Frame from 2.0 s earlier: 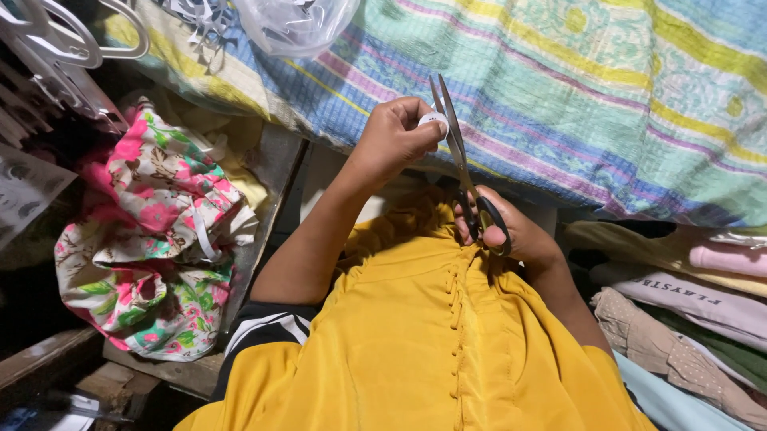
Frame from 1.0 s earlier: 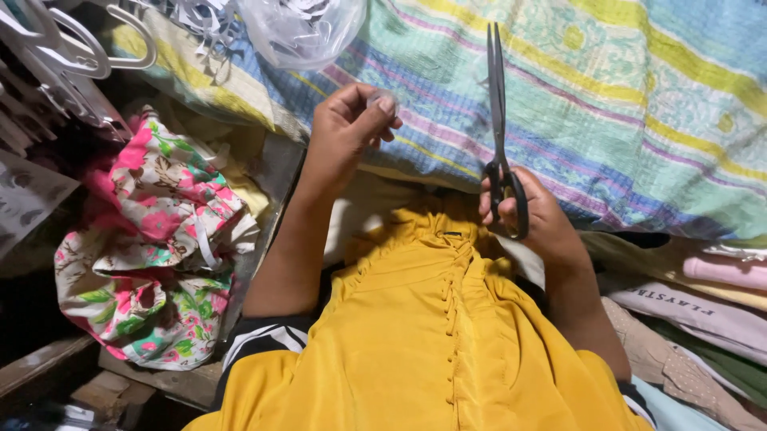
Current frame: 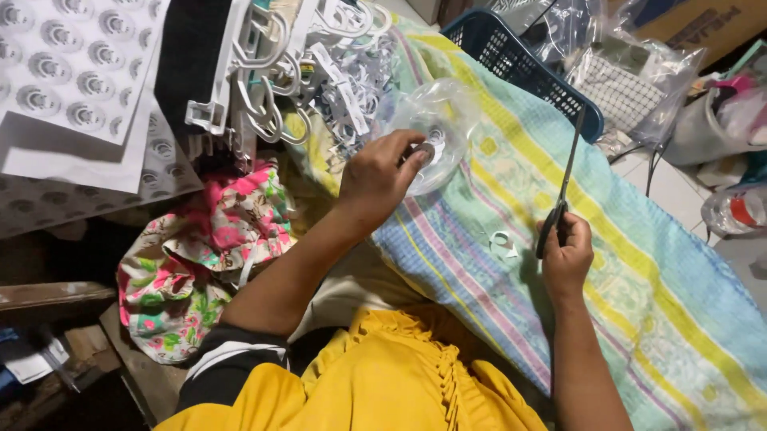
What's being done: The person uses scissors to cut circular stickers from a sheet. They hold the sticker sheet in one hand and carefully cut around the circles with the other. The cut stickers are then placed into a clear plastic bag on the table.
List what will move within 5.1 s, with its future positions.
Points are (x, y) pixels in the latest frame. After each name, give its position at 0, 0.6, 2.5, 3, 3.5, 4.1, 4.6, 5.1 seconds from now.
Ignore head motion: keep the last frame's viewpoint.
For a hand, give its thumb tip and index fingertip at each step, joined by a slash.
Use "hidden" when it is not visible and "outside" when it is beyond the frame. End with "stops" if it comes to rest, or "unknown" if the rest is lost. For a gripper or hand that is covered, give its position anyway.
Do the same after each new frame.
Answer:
black-handled scissors: (562, 198) (598, 193) (560, 199) (565, 188) (688, 234) (684, 239) (688, 243) (687, 246)
sheet of round stickers: (74, 62) (74, 62) hidden hidden (607, 225) (600, 263) (604, 285) (542, 252)
left hand: (427, 155)/(423, 139) (502, 239)/(504, 238) unknown
right hand: (547, 220)/(562, 214) (568, 216)/(598, 214) (559, 233)/(584, 224) (561, 221)/(587, 214) (663, 244)/(642, 235) (632, 246)/(654, 261) (645, 251)/(668, 266) (648, 237)/(685, 247)

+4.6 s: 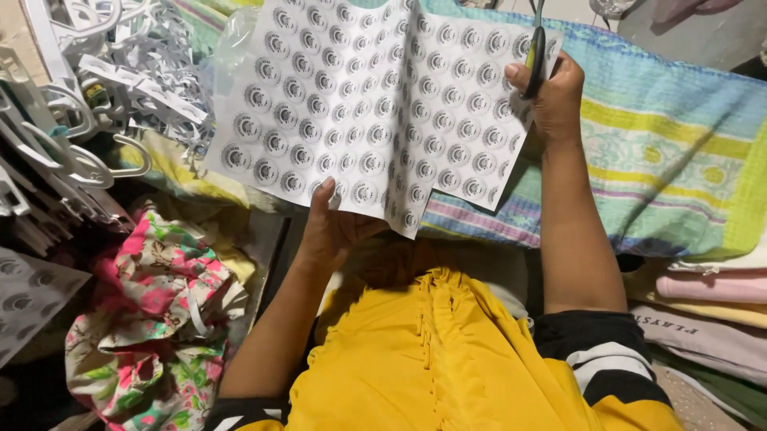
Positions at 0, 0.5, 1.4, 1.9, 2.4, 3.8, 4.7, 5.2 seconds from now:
black-handled scissors: (537, 34) (536, 36) (464, 228) (445, 242) (451, 245) (451, 223) stops
sheet of round stickers: (378, 108) (345, 114) (305, 134) (304, 134) (298, 131) (317, 141) stops
left hand: (340, 185)/(363, 185) (331, 223)/(328, 218) (355, 236)/(347, 232) (399, 253)/(390, 255) (368, 209)/(381, 214) (373, 228)/(387, 228) (377, 239)/(390, 236) (378, 241)/(392, 236)
right hand: (508, 66)/(535, 67) (502, 51)/(535, 38) (479, 281)/(445, 255) (476, 303)/(429, 272) (470, 306)/(444, 279) (448, 254)/(437, 242) (449, 246)/(444, 240) (448, 239)/(444, 238)

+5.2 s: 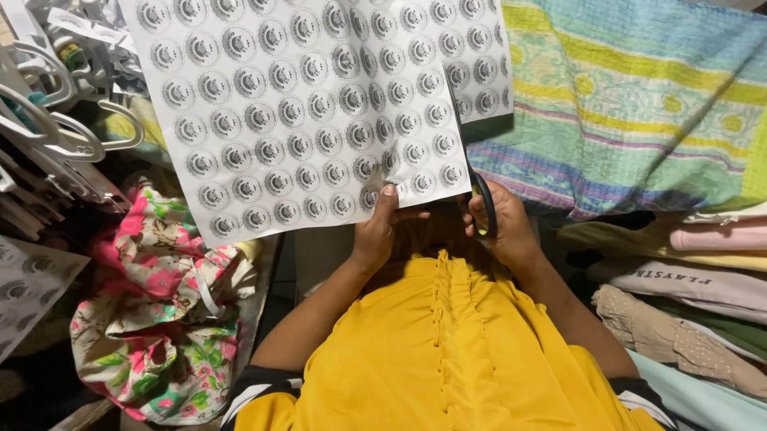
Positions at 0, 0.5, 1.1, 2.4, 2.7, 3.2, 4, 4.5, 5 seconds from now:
black-handled scissors: (472, 177) (472, 197) (651, 147) (533, 240) (540, 241) (513, 246) (482, 227) stops
sheet of round stickers: (321, 102) (318, 100) (402, 59) (432, 109) (430, 110) (399, 107) (395, 119) stops
left hand: (390, 205)/(403, 200) (378, 195)/(388, 191) (328, 146)/(334, 140) (476, 201)/(467, 205) (475, 177)/(467, 177) (418, 169)/(413, 165) (423, 181)/(417, 177) (420, 183)/(415, 181) (420, 188)/(415, 185)
right hand: (469, 194)/(461, 196) (472, 208)/(456, 205) (582, 180)/(586, 163) (548, 300)/(524, 259) (567, 307)/(531, 262) (548, 300)/(510, 264) (519, 278)/(476, 258) (518, 278)/(480, 258) (519, 272)/(487, 257)

